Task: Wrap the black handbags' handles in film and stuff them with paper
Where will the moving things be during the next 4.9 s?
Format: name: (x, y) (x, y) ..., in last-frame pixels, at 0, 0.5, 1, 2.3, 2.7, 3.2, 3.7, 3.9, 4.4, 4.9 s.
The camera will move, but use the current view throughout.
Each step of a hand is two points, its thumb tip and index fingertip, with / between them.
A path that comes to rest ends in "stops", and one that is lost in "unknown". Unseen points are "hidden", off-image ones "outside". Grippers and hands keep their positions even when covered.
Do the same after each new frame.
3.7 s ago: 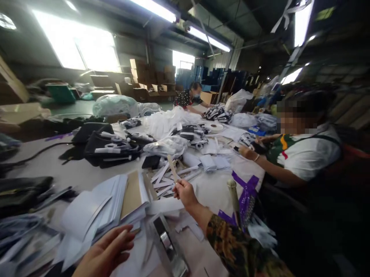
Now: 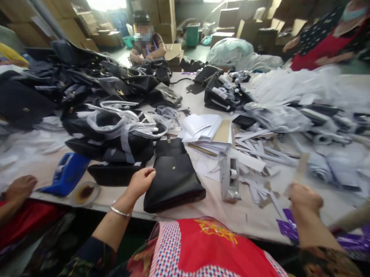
black flap handbag with gold clasp: (173, 175) (164, 178) (163, 172) (176, 146) stops
left hand: (157, 173)/(156, 171) (157, 180)/(153, 173) (157, 166)/(155, 162) (193, 138)/(195, 141) (193, 139)/(196, 141) (193, 138)/(196, 140) (191, 141)/(193, 140) (186, 142)/(186, 140) (188, 139)/(189, 139) (191, 135)/(191, 139)

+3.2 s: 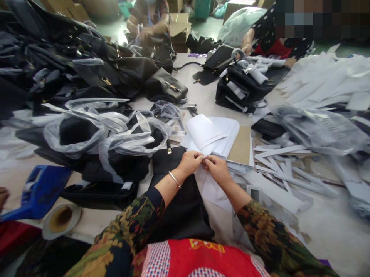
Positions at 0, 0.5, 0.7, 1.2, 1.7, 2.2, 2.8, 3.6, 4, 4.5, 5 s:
white tissue paper sheet: hidden (216, 145) (211, 146) (213, 146) (213, 153) (212, 155) (214, 156) (214, 155) (215, 154) (221, 151) (221, 149)
left hand: (202, 157)/(205, 158) (199, 158)/(201, 157) (191, 157)/(191, 154) (195, 156)/(195, 154) (200, 154)/(199, 159) (201, 159)/(201, 164) (205, 162)/(206, 164) (208, 166)/(209, 164) (199, 154)/(200, 158) (212, 153)/(209, 141) (209, 151)/(210, 146)
right hand: (205, 159)/(201, 160) (206, 156)/(206, 161) (208, 156)/(209, 161) (208, 156)/(211, 161) (227, 161)/(228, 169) (213, 160)/(212, 160) (208, 157)/(209, 162) (209, 160)/(211, 162) (213, 156)/(216, 160) (223, 149)/(225, 152) (216, 152)/(222, 153)

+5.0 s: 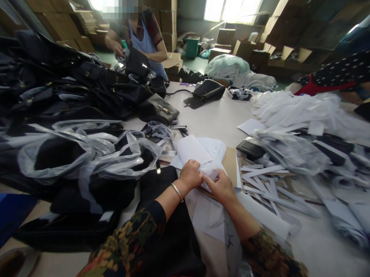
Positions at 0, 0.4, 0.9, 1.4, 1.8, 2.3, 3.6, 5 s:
white tissue paper sheet: (210, 171) (210, 171) (219, 166) (261, 169) (167, 222) (159, 224) (186, 241) (154, 236)
left hand: (199, 172)/(201, 168) (196, 169)/(193, 162) (216, 177)/(215, 162) (206, 187)/(204, 174) (153, 213)/(157, 198) (148, 266)/(172, 232) (181, 236)/(187, 234) (125, 242)/(129, 230)
right hand: (205, 174)/(211, 175) (219, 166)/(223, 174) (228, 160)/(230, 169) (251, 182)/(250, 189) outside unknown

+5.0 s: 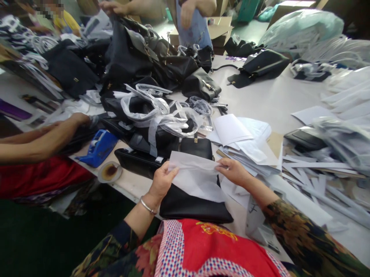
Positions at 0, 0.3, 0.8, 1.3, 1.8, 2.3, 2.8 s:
white tissue paper sheet: (195, 175) (188, 202) (194, 185) (193, 176) stops
left hand: (178, 169)/(179, 165) (158, 207)/(160, 211) (174, 169)/(173, 175) (180, 164)/(177, 156) (196, 186)/(199, 170) (196, 182)/(197, 166) (200, 187)/(197, 164)
right hand: (216, 168)/(216, 171) (228, 192)/(224, 193) (213, 162)/(214, 167) (215, 163)/(215, 165) (213, 161)/(216, 155) (196, 181)/(197, 164) (197, 181)/(198, 164)

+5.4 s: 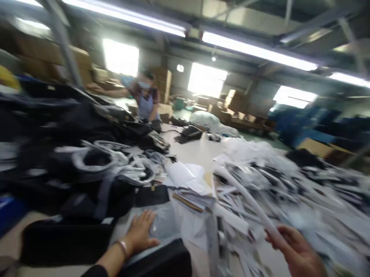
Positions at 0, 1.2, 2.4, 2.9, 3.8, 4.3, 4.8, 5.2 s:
long white padding strip: (251, 203) (154, 207) (152, 207) (156, 206) (151, 208) (153, 207) hidden hidden
left hand: (154, 244)/(153, 214) (157, 243)/(154, 212) (151, 226)/(151, 209) (151, 226)/(151, 209) (151, 226)/(151, 208) (150, 227)/(150, 208) (151, 228)/(150, 212) (146, 230)/(146, 215)
right hand: (265, 229)/(266, 224) (170, 202)/(164, 205) (159, 216)/(153, 209) (182, 236)/(168, 232) (157, 212)/(155, 210) unknown

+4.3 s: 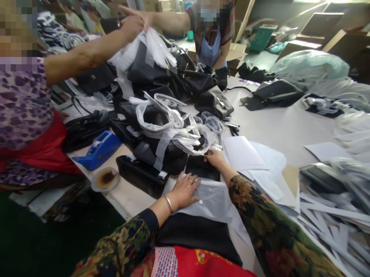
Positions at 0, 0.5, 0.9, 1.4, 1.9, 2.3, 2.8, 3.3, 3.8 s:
black flap handbag with gold clasp: (199, 212) (198, 216) (195, 215) (194, 219) stops
left hand: (199, 200)/(202, 181) (200, 200)/(200, 184) (195, 201)/(197, 186) (187, 189)/(189, 187) (182, 193)/(183, 187) (189, 207)/(183, 194) (189, 211)/(186, 197) stops

